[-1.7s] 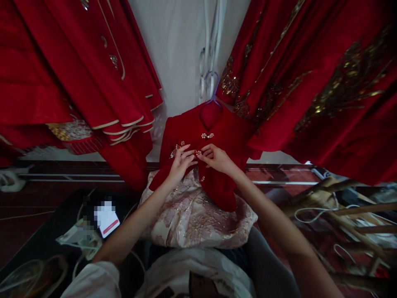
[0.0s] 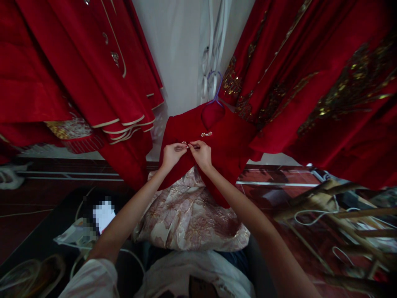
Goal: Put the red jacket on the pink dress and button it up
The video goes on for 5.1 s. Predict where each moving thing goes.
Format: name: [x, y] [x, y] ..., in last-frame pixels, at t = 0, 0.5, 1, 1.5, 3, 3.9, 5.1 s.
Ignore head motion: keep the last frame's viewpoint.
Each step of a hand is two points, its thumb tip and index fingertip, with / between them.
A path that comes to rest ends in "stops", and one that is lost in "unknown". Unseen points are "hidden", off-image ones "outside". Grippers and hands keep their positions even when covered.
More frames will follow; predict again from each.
left hand: [186, 149]/[186, 146] [183, 168]/[179, 163] [195, 180]/[193, 173] [191, 177]/[190, 173] [193, 176]/[193, 172] [194, 163]/[194, 164] [210, 138]/[209, 134]
right hand: [191, 145]/[190, 144] [205, 163]/[200, 162] [203, 176]/[205, 174] [195, 178]/[195, 172] [204, 167]/[203, 165] [199, 177]/[200, 171] [203, 182]/[203, 175]

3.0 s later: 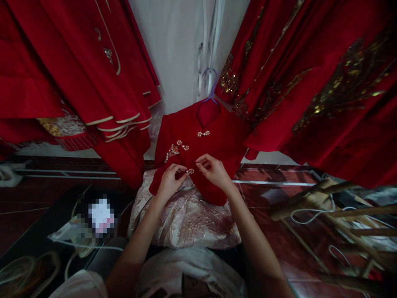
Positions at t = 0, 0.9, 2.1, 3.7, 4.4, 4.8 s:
red jacket with flower clasps: [202, 146] [202, 145] [205, 145] [203, 116] [173, 149] [173, 149]
pink brocade dress: [187, 211] [187, 211] [187, 211] [187, 211] [194, 191] [194, 193]
left hand: [187, 174]/[187, 171] [189, 161]/[189, 162] [205, 136]/[204, 132] [186, 117]/[181, 117] [175, 118]/[173, 122] [173, 142]/[167, 145]
right hand: [198, 165]/[197, 163] [194, 175]/[195, 169] [197, 180]/[197, 173] [239, 117]/[241, 122] [246, 121]/[247, 122] [243, 148]/[246, 150]

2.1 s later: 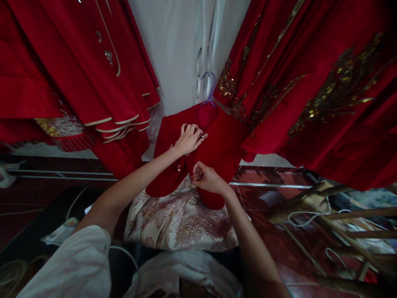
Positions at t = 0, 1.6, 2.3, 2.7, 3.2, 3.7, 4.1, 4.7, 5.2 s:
red jacket with flower clasps: [202, 147] [200, 119] [171, 151] stops
pink brocade dress: [185, 214] [185, 214] [192, 193] [191, 195] [193, 195] stops
left hand: [203, 139]/[202, 135] [184, 119]/[179, 119] [173, 120]/[171, 124] [171, 143]/[165, 147] [204, 151]/[202, 151] [204, 152]/[204, 153] [210, 154]/[207, 156] [168, 137]/[165, 136] [154, 136]/[153, 137]
right hand: [194, 182]/[195, 175] [236, 120]/[238, 125] [243, 124]/[244, 125] [240, 150]/[243, 152] [241, 134]/[240, 136] [259, 137]/[258, 138] [244, 120]/[244, 122] stops

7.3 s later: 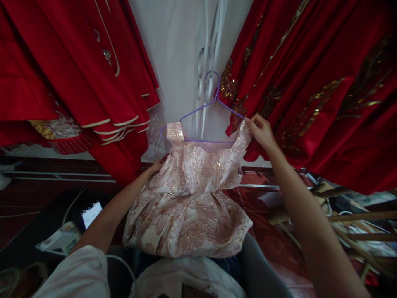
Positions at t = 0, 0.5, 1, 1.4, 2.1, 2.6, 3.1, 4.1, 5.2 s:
red jacket with flower clasps: hidden [159, 180] [156, 177] [157, 173] [157, 141] [176, 147] [168, 134] [180, 132] [204, 129]
purple wire hanger: [216, 99] [216, 99] [217, 99] [216, 100] [215, 99] [214, 99] [206, 99] hidden [211, 99]
right hand: [247, 119]/[251, 127] [246, 120]/[250, 127] [247, 120]/[252, 127] [246, 120]/[251, 127] [247, 120]/[253, 126] [242, 120]/[251, 131] [208, 141]/[205, 139] unknown

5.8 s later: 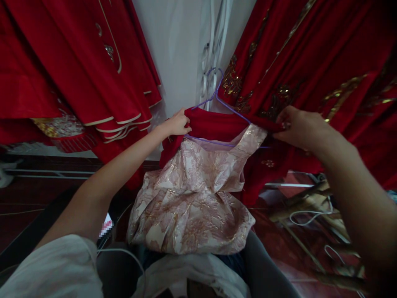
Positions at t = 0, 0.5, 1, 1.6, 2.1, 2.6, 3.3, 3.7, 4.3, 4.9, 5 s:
red jacket with flower clasps: [214, 126] [215, 126] [209, 133] [209, 137] stops
left hand: [191, 130]/[187, 130] [194, 131]/[190, 131] [214, 149]/[216, 145] [205, 147]/[203, 150] [209, 151]/[205, 146] [210, 147]/[205, 144] [210, 147]/[208, 144] [210, 145]/[208, 144] [209, 145]/[208, 145] [208, 147]/[206, 140] [206, 155]/[205, 143]
right hand: [276, 133]/[280, 122] [260, 127]/[262, 123] [215, 131]/[218, 135] [212, 145]/[214, 140] [210, 144]/[213, 141] [212, 143]/[214, 143] [212, 144]/[212, 140] [211, 143]/[212, 140] [210, 144]/[212, 139] [211, 148]/[215, 138] [214, 159]/[219, 144]

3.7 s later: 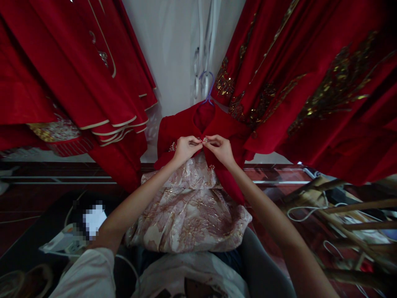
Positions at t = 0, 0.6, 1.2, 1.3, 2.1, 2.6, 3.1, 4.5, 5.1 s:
red jacket with flower clasps: [202, 137] [202, 136] [202, 136] [202, 138] [202, 139] [201, 145] [201, 146] [201, 146] [200, 151]
left hand: [203, 145]/[202, 144] [203, 145]/[201, 144] [202, 147]/[200, 140] [200, 154]/[199, 142] [166, 155]/[167, 150] [204, 173]/[202, 176] [191, 171]/[193, 170] [180, 149]/[180, 147] [182, 180]/[179, 176]
right hand: [204, 143]/[206, 139] [203, 143]/[206, 138] [205, 147]/[208, 138] [208, 158]/[213, 143] [233, 166]/[234, 160] [207, 152]/[216, 167] [196, 164]/[196, 154] [185, 146]/[186, 146] [194, 177]/[195, 173]

